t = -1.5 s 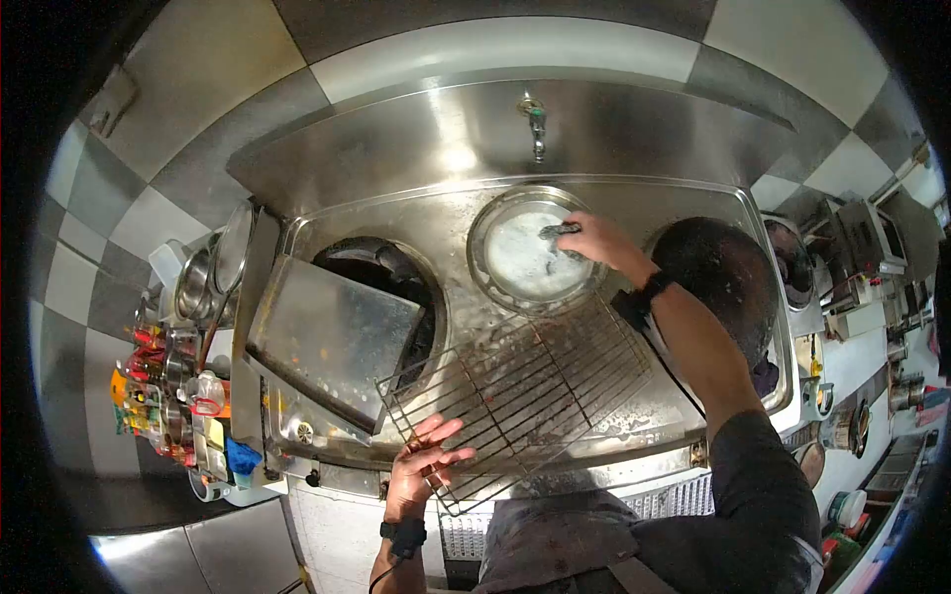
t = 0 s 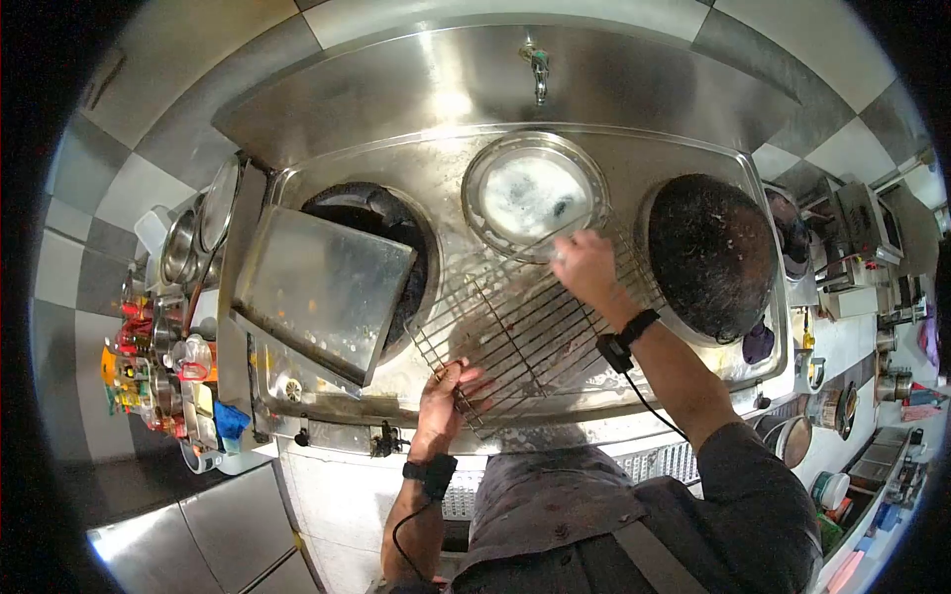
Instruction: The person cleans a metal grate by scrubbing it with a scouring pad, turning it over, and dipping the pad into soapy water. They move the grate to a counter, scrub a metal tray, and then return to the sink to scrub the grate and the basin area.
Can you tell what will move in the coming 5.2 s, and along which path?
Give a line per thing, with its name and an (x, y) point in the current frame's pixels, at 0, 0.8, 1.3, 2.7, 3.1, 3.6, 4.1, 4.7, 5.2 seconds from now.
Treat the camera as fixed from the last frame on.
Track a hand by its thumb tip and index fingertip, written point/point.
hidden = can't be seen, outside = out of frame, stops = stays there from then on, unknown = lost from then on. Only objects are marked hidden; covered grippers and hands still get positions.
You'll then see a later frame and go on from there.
gray scouring pad: (566, 249) (484, 339) (554, 316) (539, 175) (528, 196) (416, 314) (459, 330) (442, 393) (506, 385)
left hand: (454, 364)/(464, 362) (450, 362)/(461, 368) (448, 360)/(459, 364) (429, 364)/(435, 375) (430, 360)/(452, 366) (392, 355)/(443, 344) (394, 353)/(447, 343) (390, 351)/(445, 341) (438, 353)/(461, 349)
right hand: (550, 268)/(552, 249) (495, 338)/(498, 325) (547, 334)/(551, 323) (542, 185)/(536, 162) (542, 202)/(528, 193) (423, 330)/(411, 306) (473, 346)/(463, 325) (463, 404)/(450, 386) (517, 406)/(508, 392)

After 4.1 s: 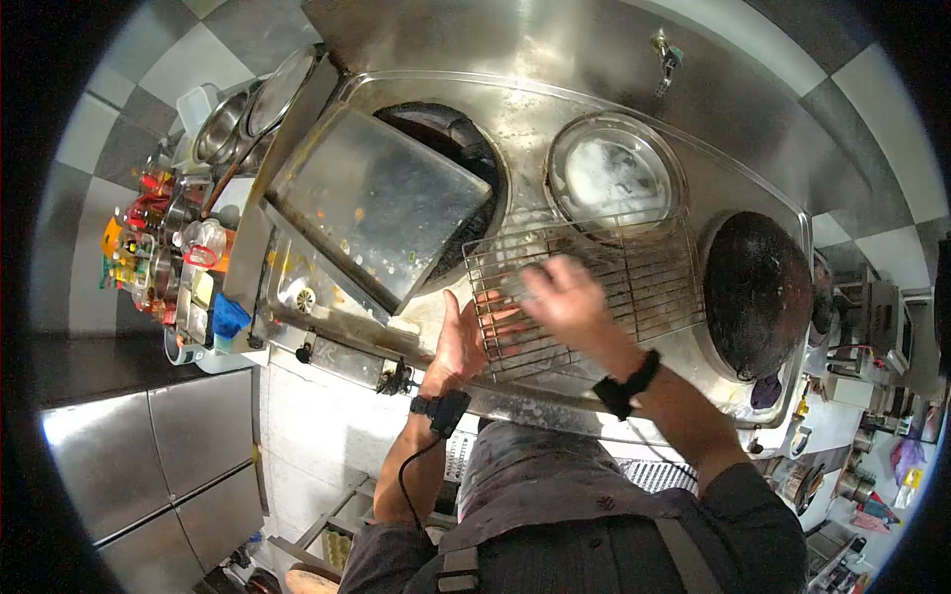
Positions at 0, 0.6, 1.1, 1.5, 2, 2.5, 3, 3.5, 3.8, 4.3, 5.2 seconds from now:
metal wire grate: (584, 294) (591, 290) (598, 292) (574, 304) (561, 303) (579, 297) (572, 297) (581, 296) (583, 295) (583, 296) (607, 286)
gray scouring pad: (526, 285) (484, 345) (550, 354) (668, 214) (609, 164) (684, 210) (671, 244) (668, 280) (611, 303) (619, 304) (646, 305)
left hand: (445, 289)/(500, 295) (440, 286)/(499, 292) (494, 302)/(513, 304) (475, 312)/(482, 321) (472, 324)/(473, 331) (480, 310)/(487, 322) (471, 320)/(479, 334) (470, 313)/(474, 326) (481, 311)/(479, 328) (481, 306)/(474, 322) (592, 347)/(585, 280)
right hand: (534, 306)/(533, 282) (502, 362)/(496, 340) (555, 379)/(550, 362) (662, 235)/(670, 210) (616, 184)/(610, 172) (672, 218)/(683, 203) (648, 261)/(656, 250) (654, 290)/(665, 280) (600, 312)/(611, 300) (605, 316)/(621, 301) (638, 320)/(645, 306)

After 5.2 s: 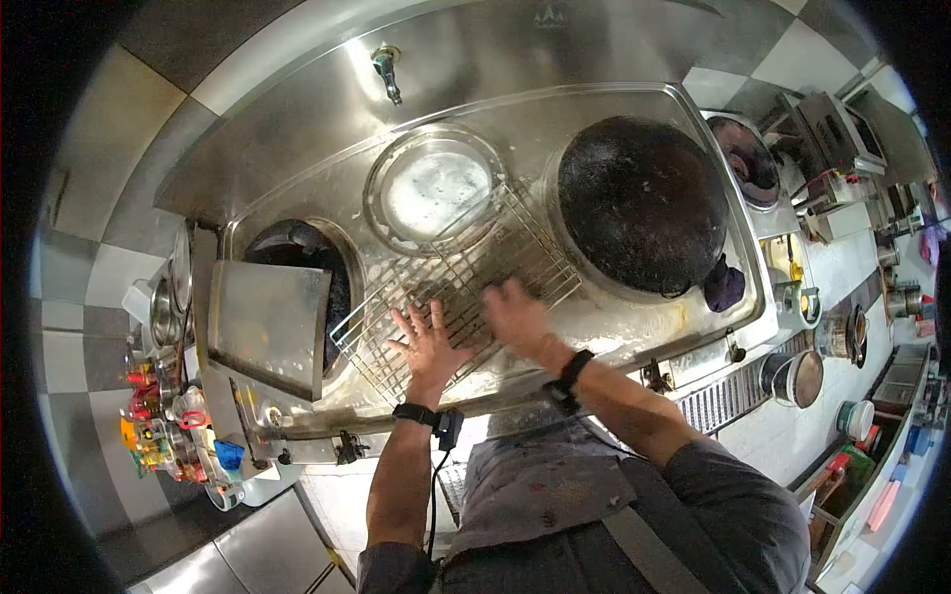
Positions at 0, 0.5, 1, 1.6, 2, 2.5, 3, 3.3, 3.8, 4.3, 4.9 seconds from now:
metal wire grate: (456, 294) (454, 295) (449, 300) (446, 302) (450, 295) (452, 293) (452, 298) (445, 299) (440, 294) (430, 310) (428, 308)
gray scouring pad: (501, 290) (502, 310) (491, 333) (515, 302) (486, 323) (474, 266) (450, 262) (488, 196) (487, 213) (420, 267) (479, 256)
left hand: (474, 353)/(433, 301) (470, 353)/(432, 301) (460, 349)/(430, 299) (461, 360)/(432, 302) (461, 357)/(435, 301) (463, 355)/(435, 302) (465, 355)/(433, 301) (463, 355)/(432, 301) (462, 354)/(429, 301) (438, 378)/(405, 327) (439, 377)/(404, 327)
right hand: (501, 307)/(501, 291) (494, 323)/(497, 307) (486, 340)/(491, 323) (510, 318)/(515, 301) (480, 336)/(484, 321) (474, 278)/(479, 271) (453, 266)/(456, 262) (470, 213)/(477, 207) (464, 237)/(472, 224) (425, 277)/(423, 258) (472, 274)/(472, 264)

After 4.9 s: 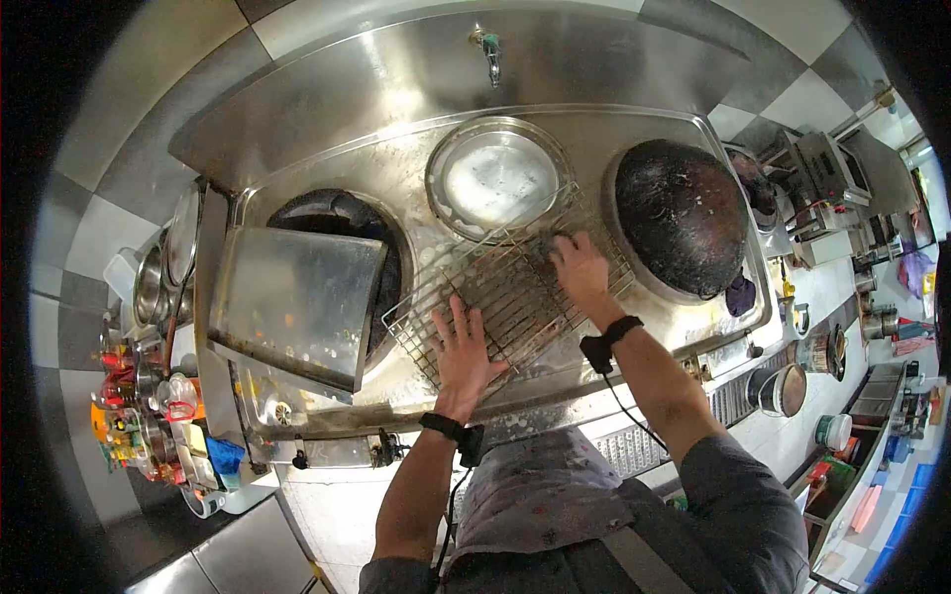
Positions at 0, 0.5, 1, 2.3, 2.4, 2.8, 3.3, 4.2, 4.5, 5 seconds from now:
metal wire grate: (502, 293) (504, 291) (510, 290) (512, 296) (513, 295) (513, 295) (515, 297) (516, 290) (513, 288) (522, 283)
gray scouring pad: (562, 245) (528, 261) (548, 280) (570, 295) (551, 309) (555, 305) (514, 342) (583, 299) (560, 303) (546, 281)
right hand: (552, 262)/(553, 252) (519, 279)/(522, 271) (534, 300)/(534, 286) (560, 313)/(562, 304) (539, 331)/(542, 322) (544, 323)/(546, 315) (525, 349)/(523, 337) (572, 315)/(575, 304) (550, 327)/(548, 313) (539, 299)/(542, 290)

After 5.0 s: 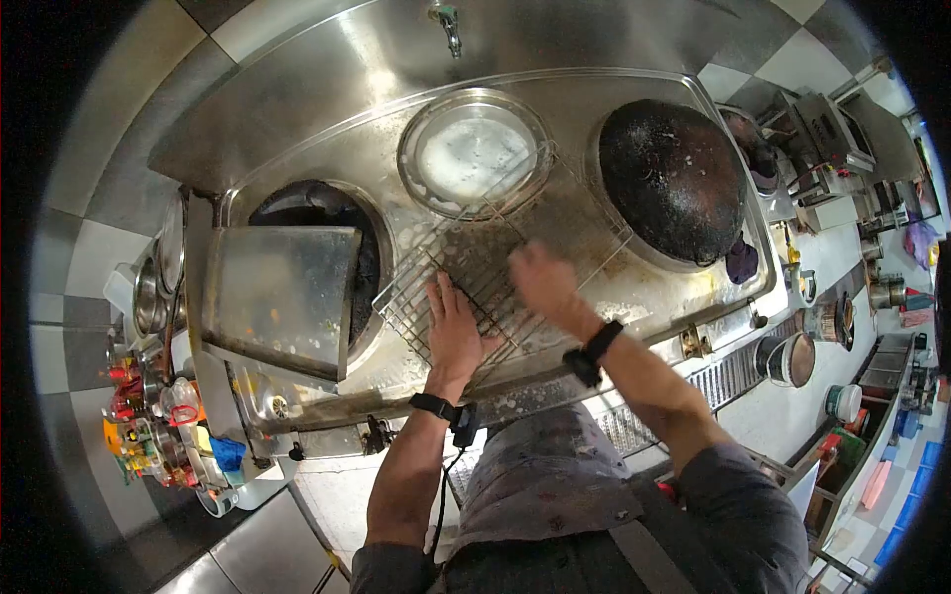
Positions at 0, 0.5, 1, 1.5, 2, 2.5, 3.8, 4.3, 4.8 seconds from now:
metal wire grate: (501, 258) (496, 261) (489, 274) (486, 280) (487, 279) (488, 276) (485, 284) (291, 105) (447, 258)
gray scouring pad: (525, 254) (531, 247) (523, 231) (501, 247) (507, 243) (500, 246) (501, 230) (587, 108) (564, 303)
left hand: (497, 342)/(455, 291) (493, 339)/(450, 292) (408, 326)/(411, 326) (405, 327)/(414, 332) (405, 326)/(413, 331) (410, 326)/(419, 328) (337, 304)/(349, 325) (399, 292)/(442, 294) (321, 337)/(345, 356)
right hand: (519, 274)/(521, 264) (521, 264)/(527, 256) (517, 241)/(530, 228) (489, 269)/(491, 267) (499, 265)/(498, 258) (491, 268)/(494, 263) (512, 256)/(499, 213) (590, 144)/(552, 65) (563, 323)/(555, 273)

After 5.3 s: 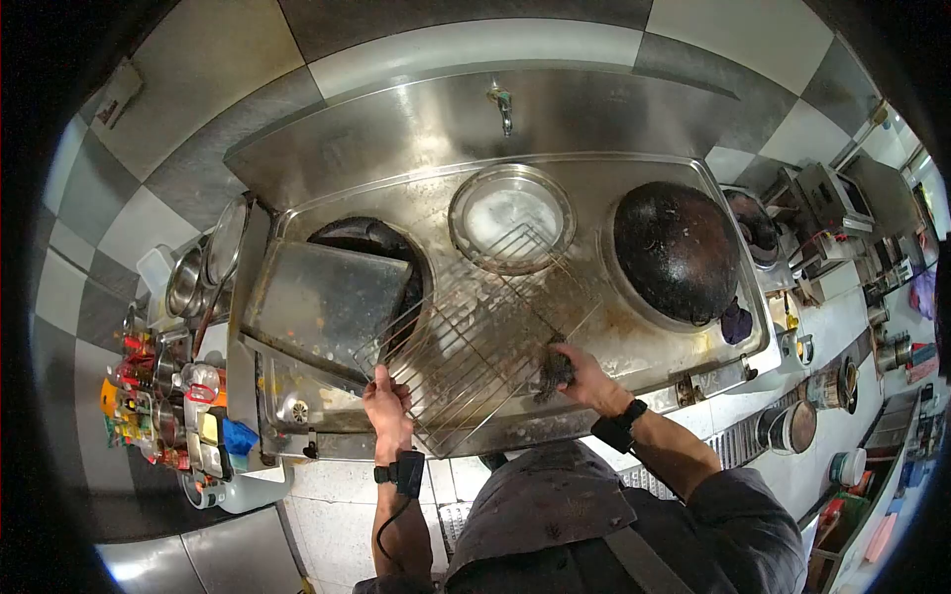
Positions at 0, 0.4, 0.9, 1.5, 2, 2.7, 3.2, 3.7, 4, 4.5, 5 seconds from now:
metal wire grate: (478, 339) (438, 286) (439, 249) (430, 256) (427, 259) (431, 243) (433, 246) (435, 248) (441, 259) (456, 316) (495, 355)
gray scouring pad: (553, 368) (530, 288) (526, 188) (495, 188) (525, 198) (466, 182) (518, 191) (514, 229) (499, 240) (508, 260) (537, 331)
left hand: (380, 363)/(387, 385) (351, 318)/(360, 332) (357, 262)/(361, 274) (354, 274)/(356, 288) (350, 284)/(349, 297) (360, 268)/(357, 283) (360, 273)/(357, 288) (365, 276)/(362, 293) (368, 294)/(370, 314) (376, 375)/(385, 398) (436, 436)/(420, 443)
right hand: (557, 348)/(545, 346) (532, 301)/(518, 274) (519, 192)/(523, 182) (487, 197)/(489, 178) (518, 206)/(522, 197) (464, 198)/(461, 186) (505, 210)/(510, 195) (504, 222)/(507, 216) (491, 238)/(497, 227) (505, 276)/(504, 255) (534, 346)/(534, 314)

